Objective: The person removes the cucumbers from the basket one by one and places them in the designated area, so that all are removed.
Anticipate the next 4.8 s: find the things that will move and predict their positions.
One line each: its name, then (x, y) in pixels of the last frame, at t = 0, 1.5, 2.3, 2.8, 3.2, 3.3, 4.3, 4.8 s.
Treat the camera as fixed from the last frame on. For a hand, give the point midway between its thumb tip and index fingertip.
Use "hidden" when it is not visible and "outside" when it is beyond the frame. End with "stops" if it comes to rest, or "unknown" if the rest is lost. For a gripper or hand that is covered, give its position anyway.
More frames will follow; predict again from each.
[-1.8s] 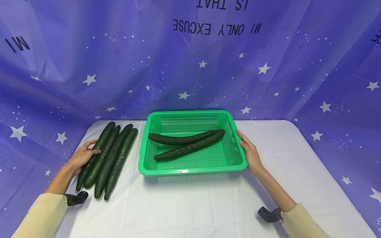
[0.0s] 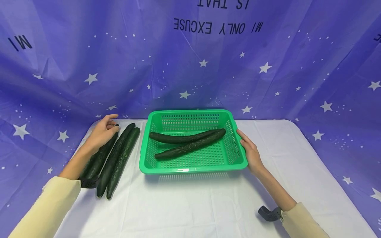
smooth dark green cucumber: (184, 139) (184, 139) (184, 139) (184, 140) (183, 138) (183, 137) (173, 107) (148, 110)
left hand: (117, 120) (190, 123) (195, 134) (195, 137) (196, 134) (197, 133) (178, 103) (152, 105)

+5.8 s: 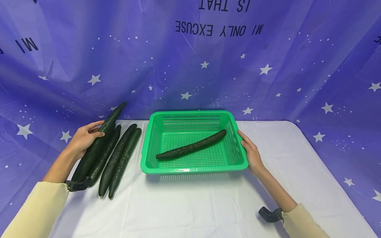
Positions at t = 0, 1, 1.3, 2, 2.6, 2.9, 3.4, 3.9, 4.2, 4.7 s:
smooth dark green cucumber: (100, 138) (87, 148) (86, 150) (85, 154) (83, 157) stops
left hand: (101, 126) (88, 140) (89, 141) (88, 140) (99, 125) (121, 122) (152, 129) (171, 132) (185, 138) (193, 144)

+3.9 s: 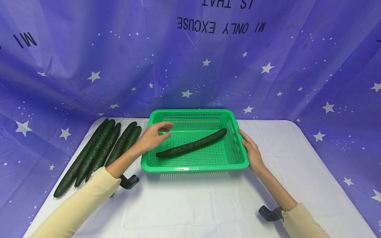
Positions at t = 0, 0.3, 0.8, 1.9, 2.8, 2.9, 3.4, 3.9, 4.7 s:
bumpy dark green cucumber: (193, 146) (193, 146) (193, 145) (193, 147) (190, 136) (187, 134) (164, 124) (128, 130) (107, 144)
left hand: (172, 130) (186, 137) (194, 142) (194, 147) (192, 136) (190, 133) (165, 123) (129, 125) (104, 142)

